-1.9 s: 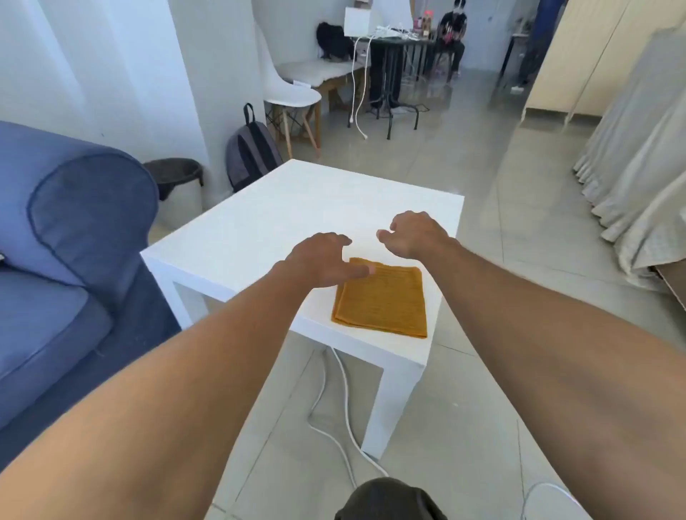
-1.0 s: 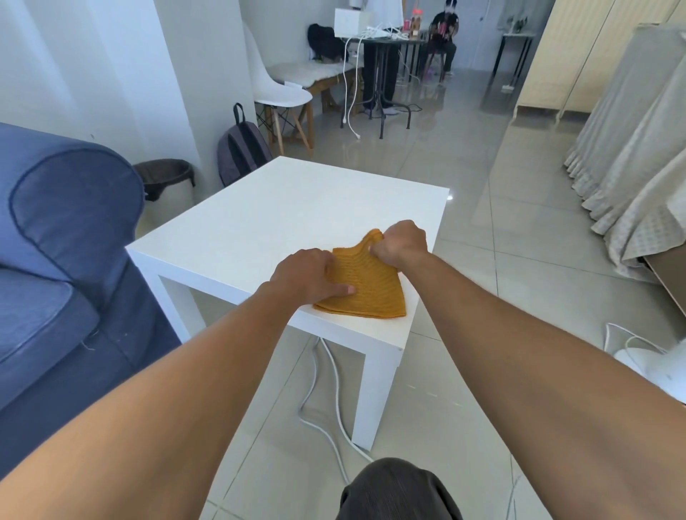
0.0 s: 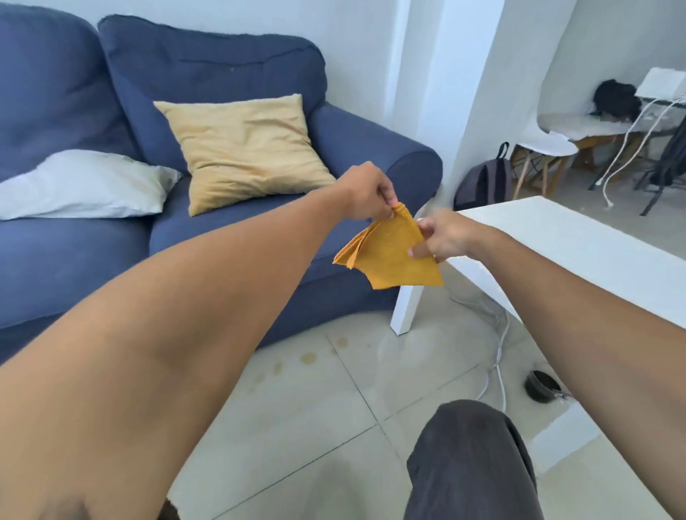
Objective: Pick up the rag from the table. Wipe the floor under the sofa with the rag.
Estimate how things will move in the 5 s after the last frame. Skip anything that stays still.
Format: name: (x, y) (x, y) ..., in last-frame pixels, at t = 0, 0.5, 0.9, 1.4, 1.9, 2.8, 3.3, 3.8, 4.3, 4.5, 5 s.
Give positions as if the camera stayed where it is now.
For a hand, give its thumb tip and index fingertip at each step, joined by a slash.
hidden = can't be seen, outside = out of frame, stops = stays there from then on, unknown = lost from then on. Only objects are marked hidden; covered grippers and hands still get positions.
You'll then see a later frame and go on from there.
folded orange rag: (390, 252) (240, 311) (201, 377) (194, 403) (205, 409) (203, 400) (220, 413) (174, 416) (230, 419) (257, 407) (287, 371)
left hand: (385, 220)/(386, 212) (212, 296)/(212, 291) (176, 375)/(175, 372) (141, 430)/(155, 413) (151, 424)/(142, 411) (144, 421)/(133, 414) (133, 423)/(131, 416) (123, 425)/(124, 415) (163, 406)/(155, 400) (197, 393)/(187, 384) (209, 397)/(196, 388)
right hand: (404, 254)/(405, 250) (249, 305)/(255, 302) (209, 368)/(214, 367) (195, 418)/(198, 408) (165, 424)/(170, 398) (177, 409)/(182, 387) (199, 428)/(198, 405) (150, 432)/(149, 410) (211, 436)/(206, 411) (238, 422)/(237, 397) (270, 376)/(275, 357)

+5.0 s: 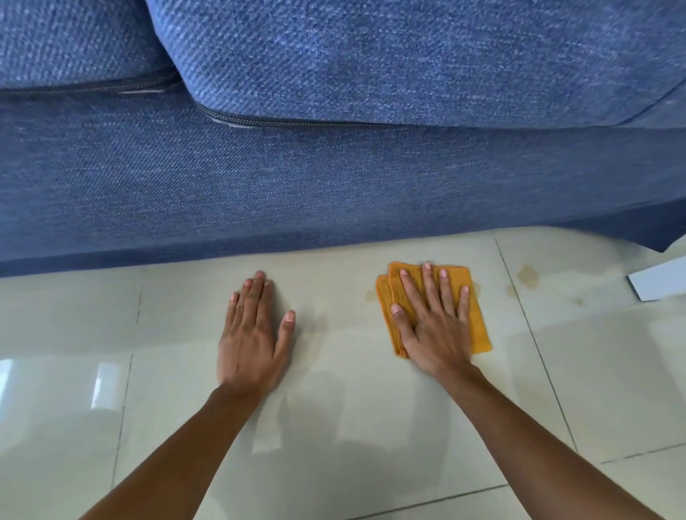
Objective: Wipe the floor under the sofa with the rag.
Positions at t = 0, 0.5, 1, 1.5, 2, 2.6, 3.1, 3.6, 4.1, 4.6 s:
folded orange rag: (432, 309) (355, 322) (459, 356) (513, 312) (445, 273) (381, 309) (492, 352) (590, 349) (548, 284) (530, 330)
left hand: (288, 313)/(266, 281) (288, 308)/(268, 279) (367, 298)/(337, 263) (357, 301)/(324, 269) (347, 294)/(321, 266) (330, 281)/(305, 258) (421, 302)/(390, 263) (435, 310)/(405, 269) stops
right hand: (396, 303)/(408, 268) (318, 329)/(325, 288) (424, 351)/(436, 312) (480, 299)/(497, 269) (411, 260)/(425, 235) (344, 319)/(347, 278) (457, 346)/(469, 307) (560, 324)/(588, 302) (519, 265)/(541, 243) (502, 320)/(514, 288)

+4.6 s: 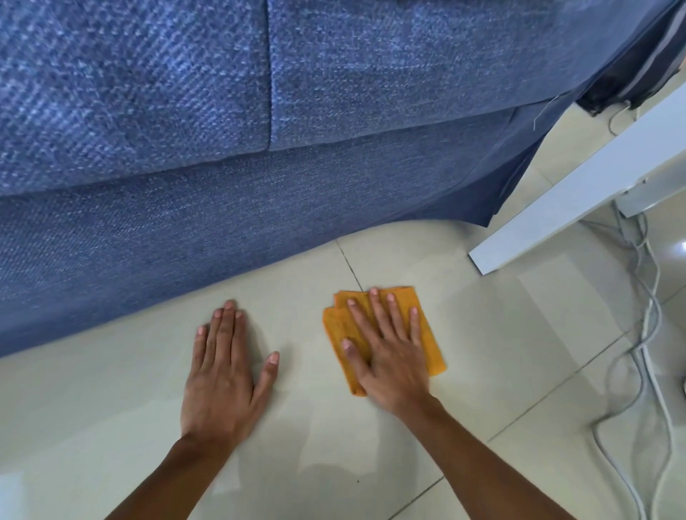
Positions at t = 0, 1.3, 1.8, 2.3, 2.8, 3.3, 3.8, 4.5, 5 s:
folded orange rag: (384, 339) (308, 352) (244, 356) (189, 367) (166, 399) (101, 438) outside (186, 380) (190, 365)
left hand: (271, 356)/(235, 313) (199, 372)/(164, 332) (1, 476)/outside outside outside outside outside outside (49, 431)/(22, 409)
right hand: (355, 337)/(363, 297) (269, 370)/(273, 321) (193, 388)/(204, 334) (127, 382)/(153, 328) (95, 424)/(118, 361) (40, 484)/(43, 416) outside (134, 414)/(139, 355) (217, 316)/(234, 292)

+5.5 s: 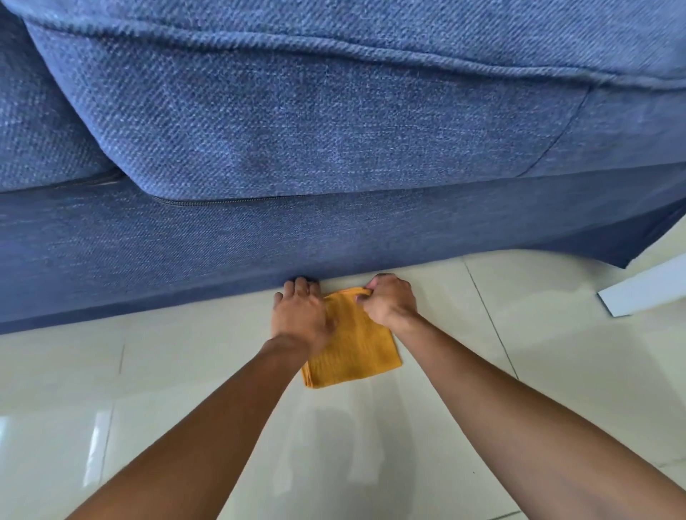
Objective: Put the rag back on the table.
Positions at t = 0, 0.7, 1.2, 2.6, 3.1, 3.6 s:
folded orange rag: (348, 339) (348, 342) (398, 289) hidden hidden hidden
left hand: (335, 314)/(313, 279) (327, 328)/(312, 312) (326, 282)/(292, 277) unknown
right hand: (354, 293)/(367, 287) (372, 309)/(377, 303) (481, 231)/(516, 223) unknown

